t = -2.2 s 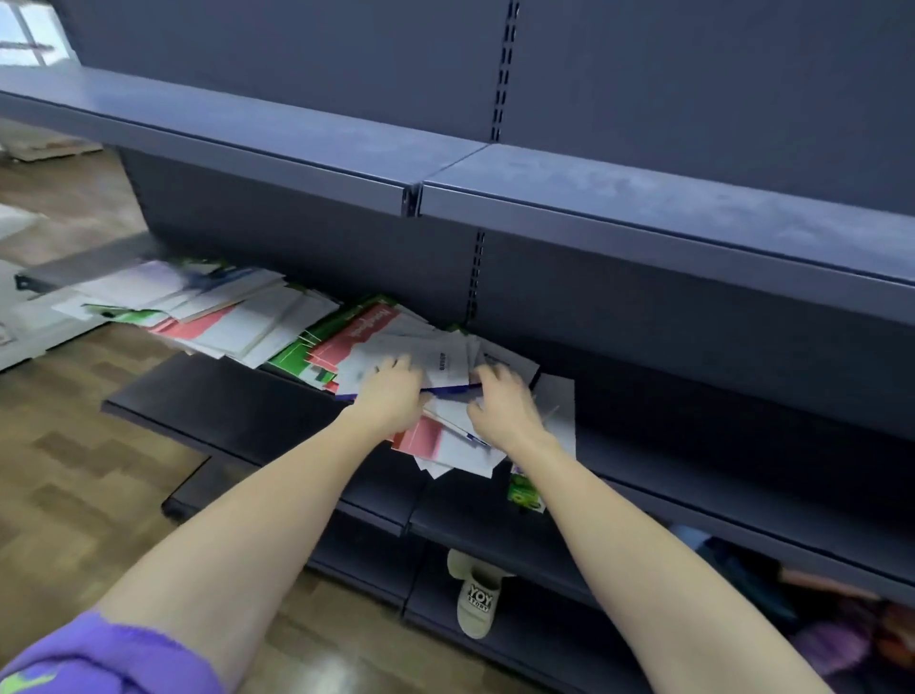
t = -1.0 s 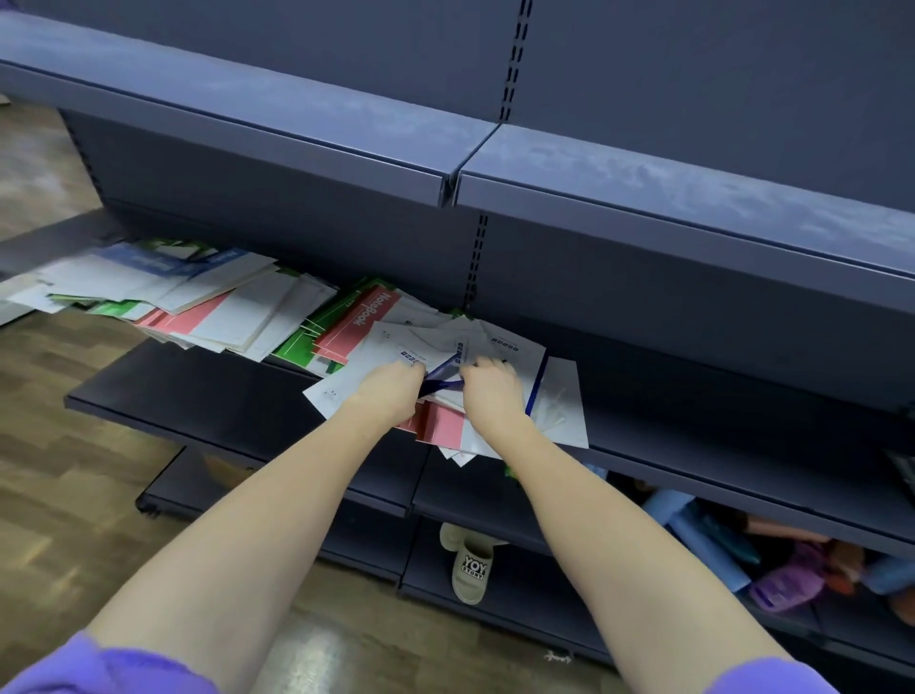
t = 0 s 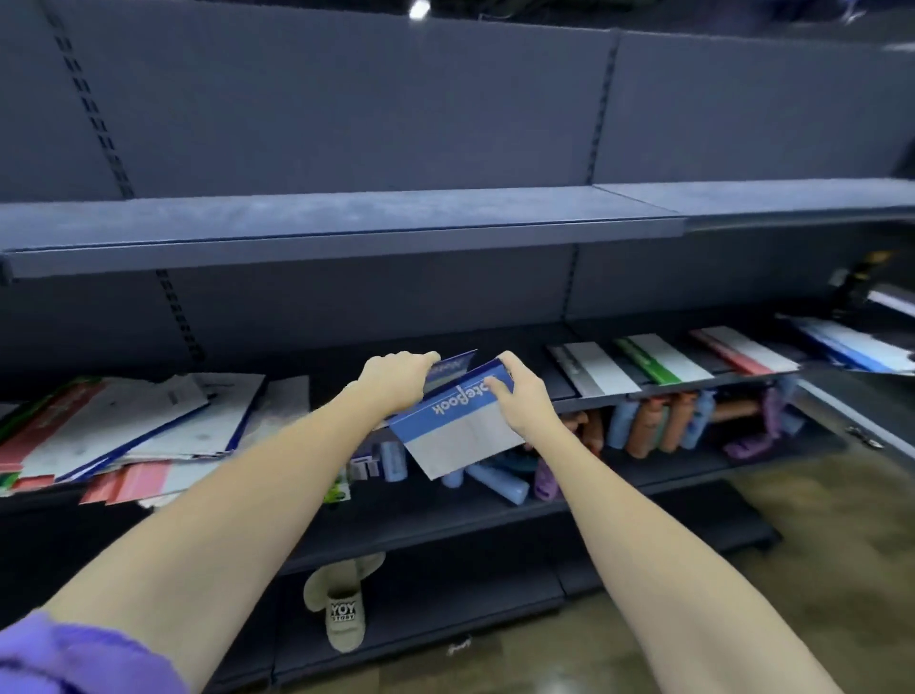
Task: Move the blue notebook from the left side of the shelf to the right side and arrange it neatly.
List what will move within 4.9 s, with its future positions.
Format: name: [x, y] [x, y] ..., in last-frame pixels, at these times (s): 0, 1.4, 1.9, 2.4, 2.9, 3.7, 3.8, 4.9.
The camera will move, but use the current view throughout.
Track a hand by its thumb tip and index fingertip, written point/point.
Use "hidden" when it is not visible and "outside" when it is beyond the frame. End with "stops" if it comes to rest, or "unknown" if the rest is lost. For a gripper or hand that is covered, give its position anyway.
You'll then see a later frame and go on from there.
blue and white notebook: [445, 373] [784, 386] [805, 361] [785, 349] [809, 354] [846, 368] [856, 366] [841, 348]
blue and white notebook: [457, 425] [844, 424] [899, 393] [862, 371] [860, 367] [874, 346] [872, 344] hidden
left hand: [410, 378]/[433, 358] [805, 359]/[809, 359] [825, 325]/[831, 325] [821, 319]/[800, 310] [839, 325]/[826, 325] [876, 339]/[867, 339] [880, 338]/[882, 336] [846, 335]/[837, 332]
right hand: [489, 377]/[489, 376] [883, 382]/[887, 376] outside/[914, 337] [848, 329]/[828, 315] [834, 330]/[825, 325] [868, 344]/[849, 334] [866, 343]/[848, 332] [867, 337]/[854, 337]

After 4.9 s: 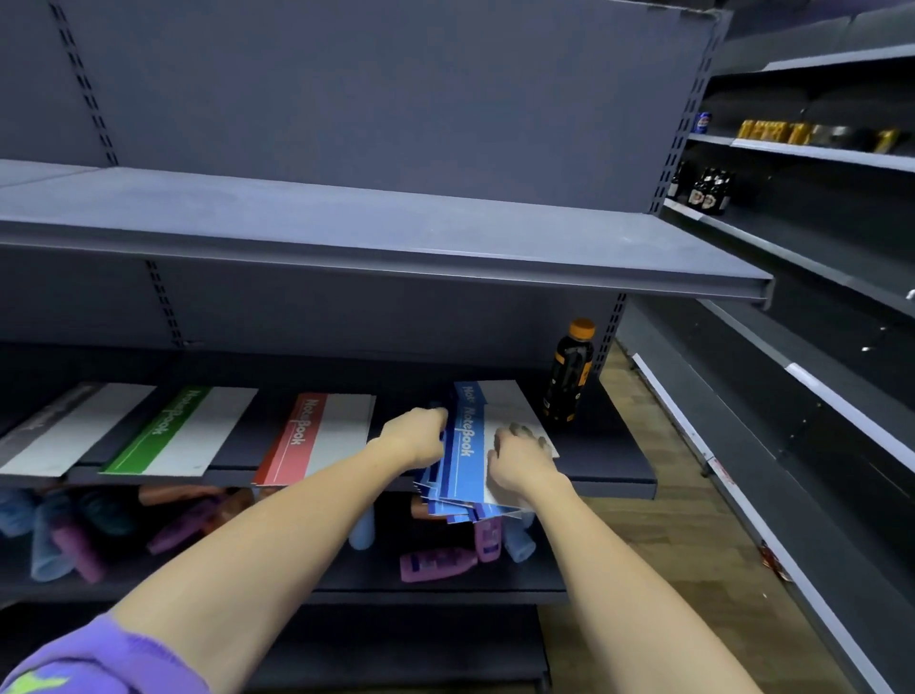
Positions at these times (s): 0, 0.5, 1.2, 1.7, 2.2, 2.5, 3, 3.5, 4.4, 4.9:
blue and white notebook: [479, 455] [499, 445] stops
left hand: [431, 441]/[437, 432] [353, 446]/[361, 424] outside outside outside outside outside outside outside outside
right hand: [496, 449]/[500, 443] [396, 455]/[400, 435] outside outside outside outside outside outside outside outside

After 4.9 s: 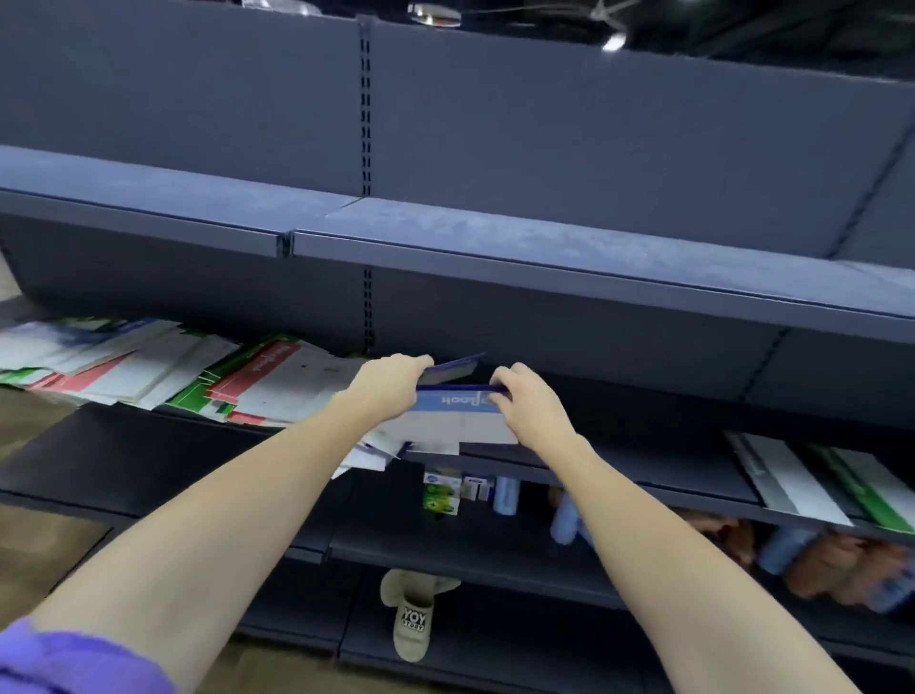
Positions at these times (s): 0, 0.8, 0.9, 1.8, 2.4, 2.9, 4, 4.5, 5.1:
blue and white notebook: [446, 372] [788, 574] [824, 596] outside outside outside outside outside outside
blue and white notebook: [457, 418] [877, 691] outside outside outside outside outside outside outside
left hand: [394, 379]/[423, 371] [784, 539]/[800, 549] [823, 557]/[842, 568] outside outside outside outside outside outside
right hand: [489, 394]/[495, 393] outside outside outside outside outside outside outside outside

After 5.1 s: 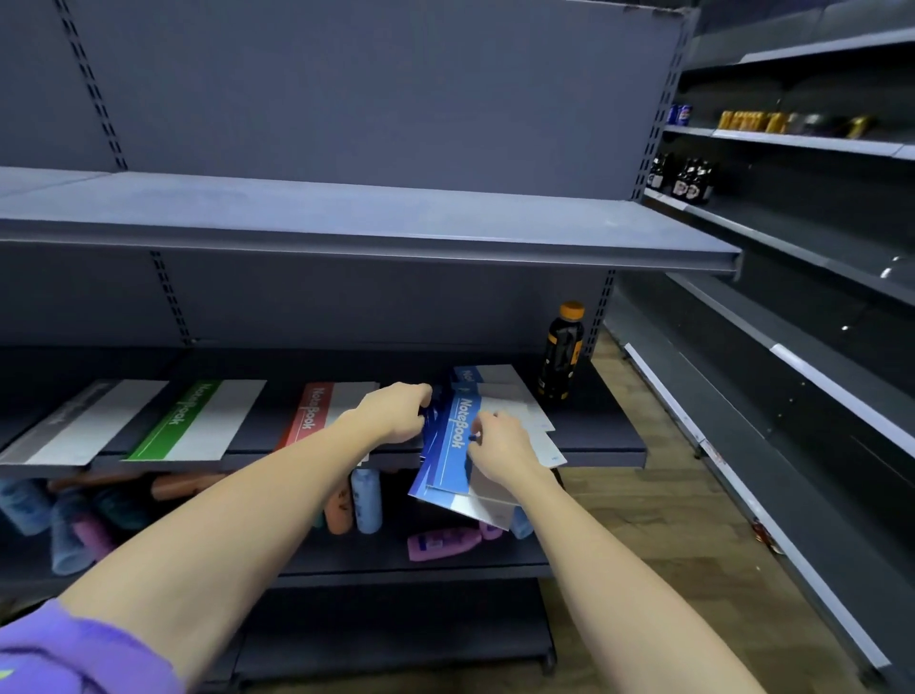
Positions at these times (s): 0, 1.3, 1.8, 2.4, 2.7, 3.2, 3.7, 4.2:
left hand: [416, 413]/[424, 401] outside outside outside outside outside outside outside
right hand: [477, 438]/[475, 428] outside outside outside outside outside outside outside

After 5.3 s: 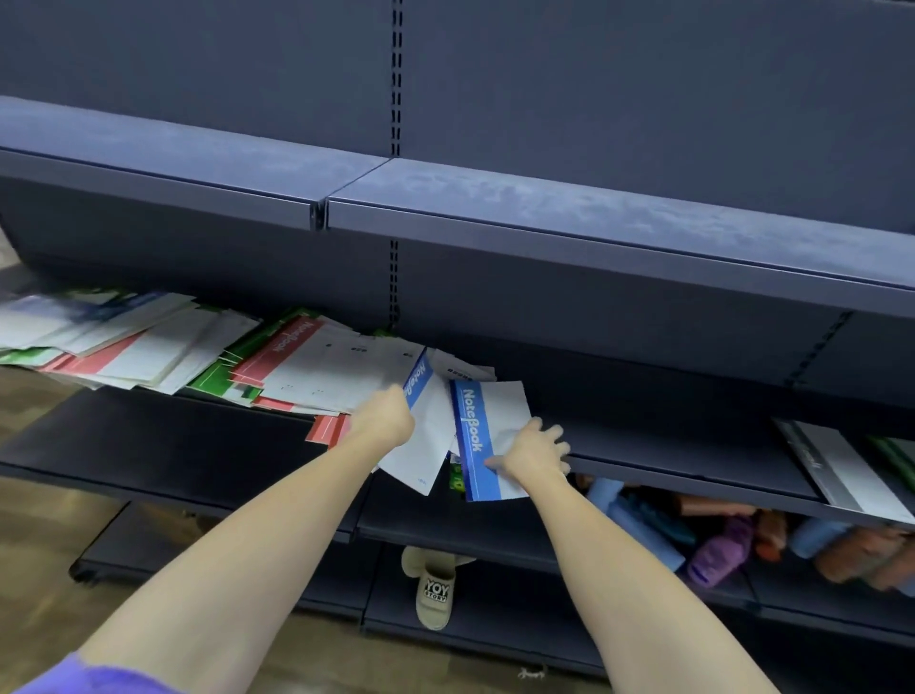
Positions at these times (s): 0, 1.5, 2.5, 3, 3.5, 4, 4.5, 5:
blue and white notebook: [419, 422] outside outside outside outside outside outside outside
blue and white notebook: [492, 438] outside outside outside outside outside hidden hidden
left hand: [393, 412]/[392, 404] [902, 550]/[901, 540] outside outside outside outside outside outside
right hand: [488, 462]/[537, 430] outside outside outside outside outside outside outside

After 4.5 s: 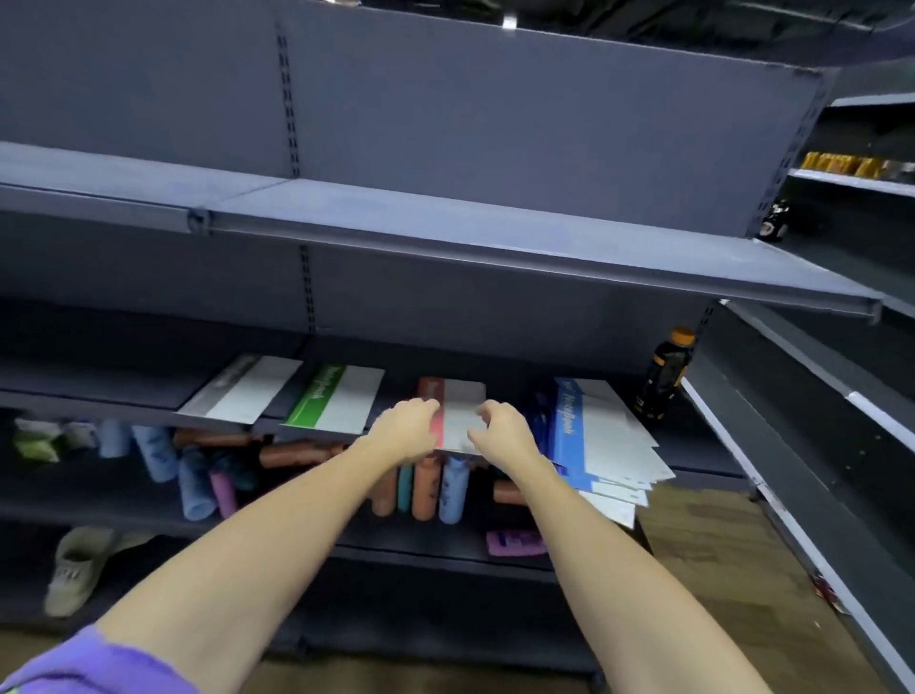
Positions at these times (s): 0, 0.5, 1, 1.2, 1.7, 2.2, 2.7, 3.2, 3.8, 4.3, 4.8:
left hand: [430, 432]/[432, 410] [119, 500]/[117, 480] outside outside outside outside outside outside outside outside outside
right hand: [475, 433]/[478, 414] [191, 491]/[203, 463] outside/[13, 461] outside outside outside outside outside outside outside outside

